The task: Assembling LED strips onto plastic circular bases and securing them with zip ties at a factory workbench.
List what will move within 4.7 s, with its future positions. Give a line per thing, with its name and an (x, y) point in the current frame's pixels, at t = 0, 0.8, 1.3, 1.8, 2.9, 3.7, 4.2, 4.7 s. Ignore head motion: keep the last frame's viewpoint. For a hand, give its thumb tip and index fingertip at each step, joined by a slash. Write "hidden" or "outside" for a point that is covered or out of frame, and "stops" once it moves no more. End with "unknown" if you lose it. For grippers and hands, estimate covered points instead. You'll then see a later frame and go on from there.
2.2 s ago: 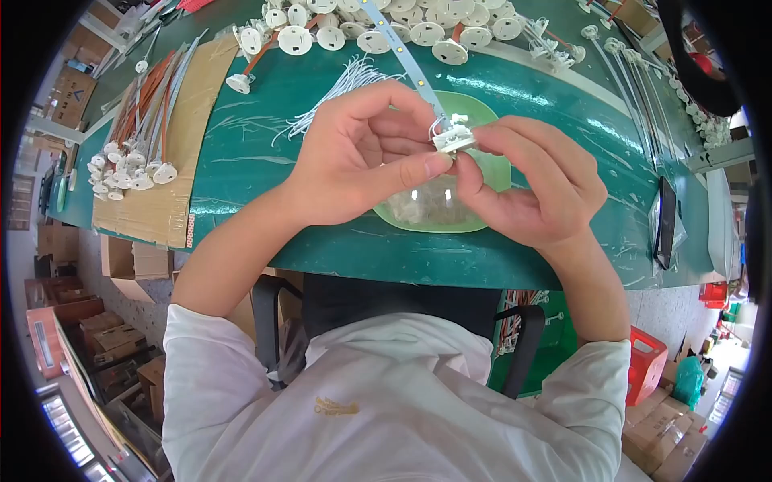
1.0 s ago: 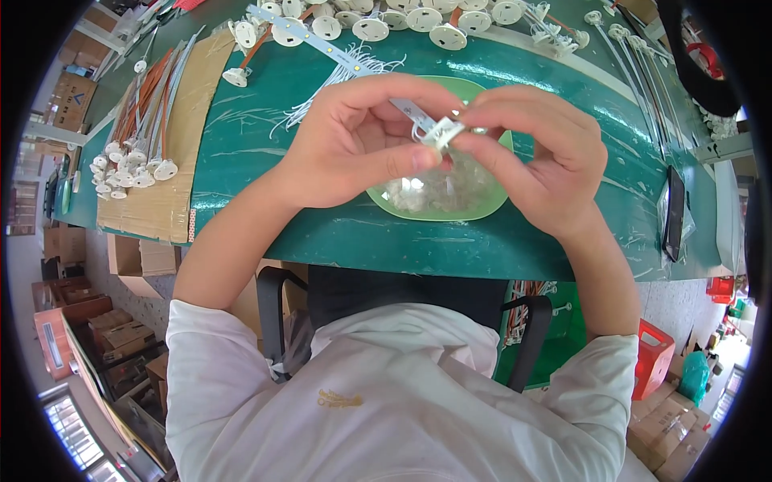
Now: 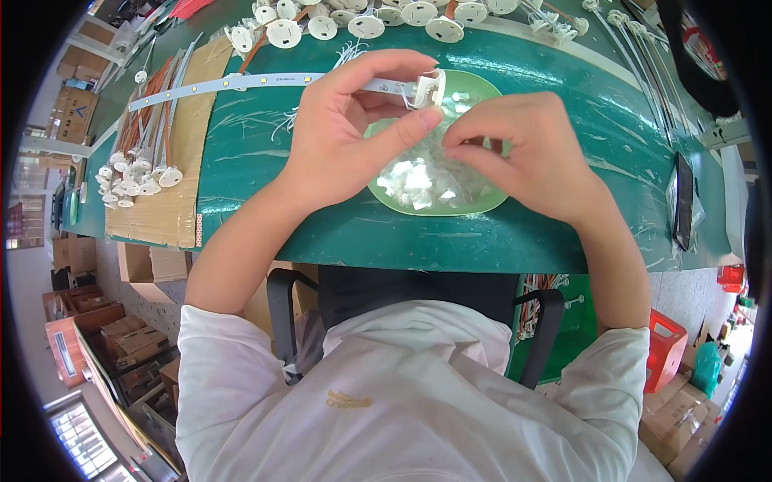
small clear plastic tab: (444, 152) (445, 114) (448, 104) (439, 108) (441, 115) (433, 118) hidden hidden
left hand: (433, 120)/(432, 65) (425, 116)/(427, 54) (421, 113)/(426, 53) (423, 112)/(423, 54) (425, 116)/(431, 61) (420, 120)/(416, 71) (409, 94)/(415, 75) (424, 111)/(426, 83)
right hand: (460, 157)/(457, 148) (460, 125)/(450, 112) (464, 116)/(453, 98) (456, 113)/(460, 103) (463, 117)/(458, 110) (454, 117)/(448, 110) (449, 117)/(440, 107) (462, 122)/(453, 113)

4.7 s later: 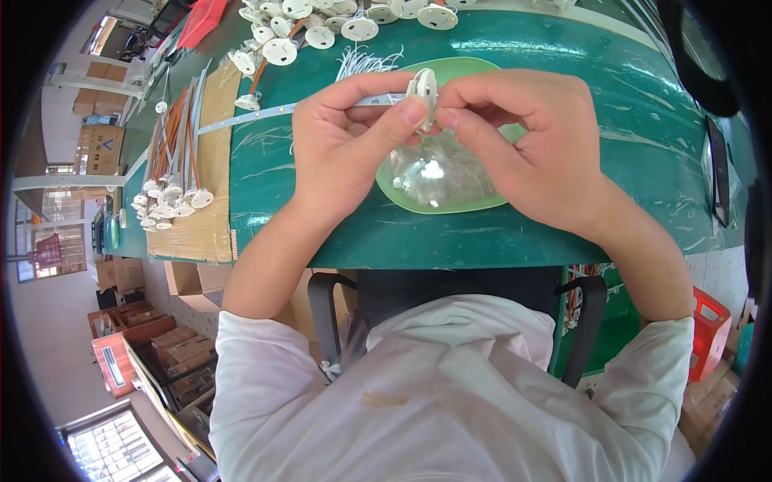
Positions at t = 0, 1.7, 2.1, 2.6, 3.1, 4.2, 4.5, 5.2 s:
LED strip with round white base: hidden hidden hidden outside (428, 84) (424, 129) (427, 125) (459, 109)
left hand: (415, 109)/(416, 78) (183, 170)/(182, 135) outside outside (429, 101)/(425, 65) (445, 128)/(443, 61) (440, 132)/(446, 47) (442, 175)/(385, 3)
right hand: (457, 114)/(445, 106) (442, 108)/(496, 121) (449, 121)/(498, 135) (453, 100)/(498, 115) (451, 98)/(462, 58) (460, 138)/(438, 139) (459, 129)/(442, 121) (483, 118)/(474, 100)

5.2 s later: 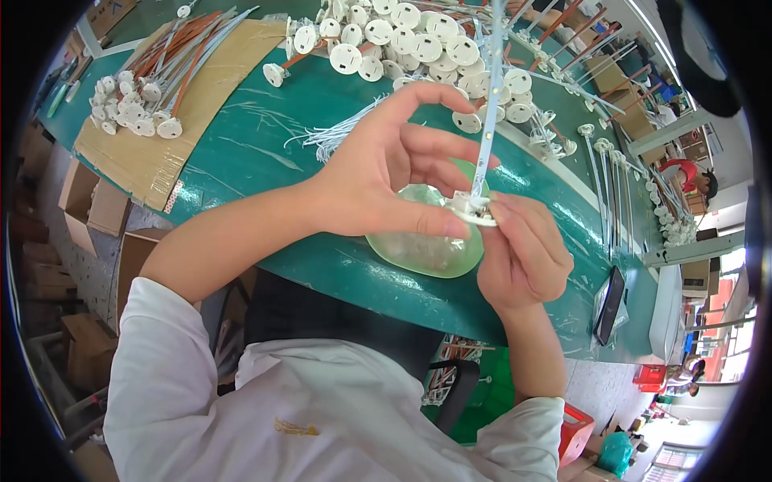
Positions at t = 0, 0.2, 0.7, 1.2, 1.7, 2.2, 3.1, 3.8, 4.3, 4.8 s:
LED strip with round white base: (474, 205) (468, 223) (468, 239) (468, 236) (464, 219) (460, 204) (395, 89) (240, 170) (247, 176) (241, 184)
left hand: (451, 242)/(472, 105) (441, 261)/(489, 152) (432, 282)/(495, 207) (433, 277)/(491, 209) (442, 245)/(512, 177) (441, 227)/(509, 143) (382, 100)/(390, 81) (242, 173)/(237, 149) (251, 187)/(238, 148) (256, 189)/(240, 159)
right hand: (477, 216)/(489, 205) (485, 224)/(488, 222) (469, 237)/(482, 238) (467, 237)/(481, 237) (476, 232)/(479, 231) (468, 221)/(473, 221) (467, 188)/(471, 185) (462, 183)/(465, 179) (451, 169)/(452, 157) (227, 178)/(227, 159)

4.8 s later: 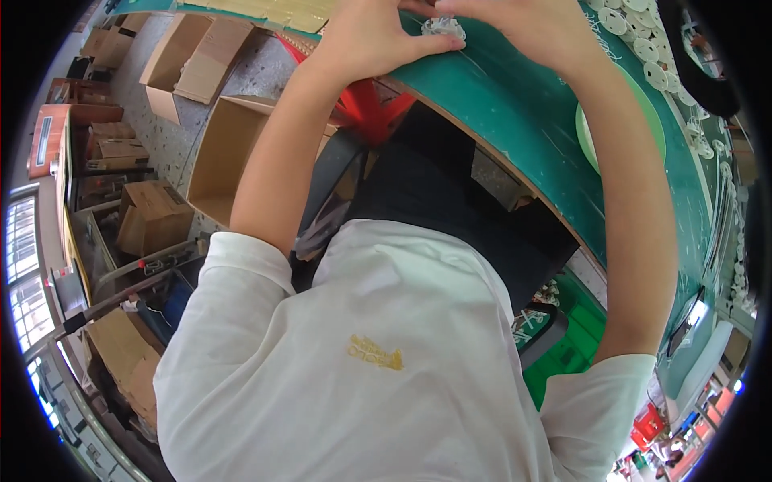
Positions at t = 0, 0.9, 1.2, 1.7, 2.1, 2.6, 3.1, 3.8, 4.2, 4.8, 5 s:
LED strip with round white base: (443, 28) (445, 32) (445, 28) (445, 29) (443, 28) (442, 26) (454, 24) (476, 22) (736, 146) hidden hidden
left hand: (451, 42)/(434, 8) (456, 41)/(438, 11) (456, 41)/(439, 11) (456, 47)/(438, 7) (447, 47)/(433, 11) (453, 46)/(440, 13) (458, 46)/(449, 21) (452, 9)/outside unknown
right hand: (447, 7)/outside (452, 0)/outside (451, 4)/outside outside outside (452, 17)/outside outside (504, 10)/outside unknown

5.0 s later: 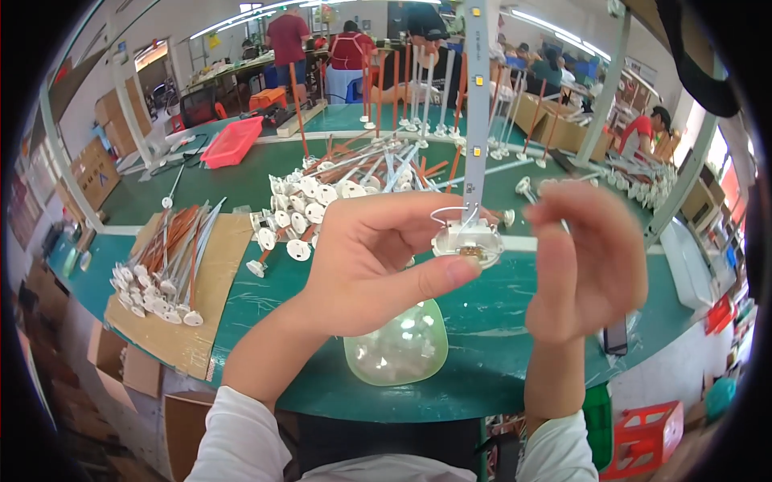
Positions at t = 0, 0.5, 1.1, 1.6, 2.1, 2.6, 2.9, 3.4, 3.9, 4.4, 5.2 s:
LED strip with round white base: (468, 237) (447, 241) (453, 254) (452, 252) (450, 237) (436, 224) (438, 242) (467, 231) (470, 242) (464, 251) (455, 251)
left hand: (459, 281)/(475, 208) (447, 287)/(453, 197) (458, 313)/(459, 209) (455, 305)/(464, 213) (449, 288)/(455, 198) (439, 270)/(441, 186) (435, 288)/(445, 204) (462, 249)/(468, 181) (468, 273)/(473, 216) (463, 272)/(473, 218) (450, 275)/(462, 222)
right hand: (531, 226)/(553, 180) (440, 261)/(493, 235) (442, 280)/(500, 248) (444, 278)/(500, 243) (442, 260)/(491, 231) (463, 236)/(478, 223) (457, 254)/(472, 248) (511, 201)/(498, 173) (509, 194)/(494, 184) (483, 204)/(471, 207) (469, 212)/(460, 212)

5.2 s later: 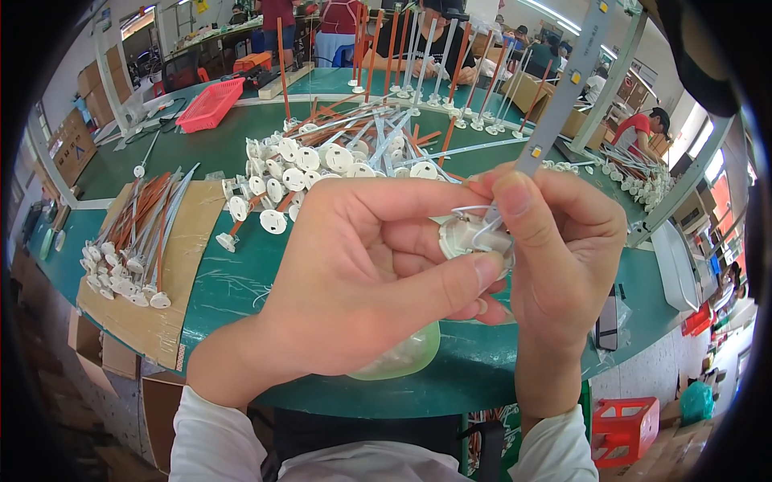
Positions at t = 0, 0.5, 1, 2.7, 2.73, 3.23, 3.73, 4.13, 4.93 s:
LED strip with round white base: (480, 236) (483, 214) (441, 139) (362, 255) (362, 255) (365, 253) (375, 256) (377, 276) (381, 287)
small clear plastic tab: hidden hidden hidden hidden hidden (388, 283) (386, 291) (387, 296) (385, 306)
left hand: (474, 268)/(485, 199) (477, 237)/(488, 183) (423, 142)/(439, 114) (363, 265)/(367, 244) (363, 265)/(367, 244) (359, 267)/(370, 243) (366, 271)/(378, 245) (368, 284)/(378, 254) (362, 286)/(378, 281)
right hand: (508, 188)/(491, 186) (543, 157)/(500, 148) (495, 169)/(495, 145) (392, 321)/(381, 308) (391, 320)/(382, 308) (398, 291)/(392, 279) (396, 295)/(402, 284) (397, 298)/(412, 294) (393, 312)/(394, 302)

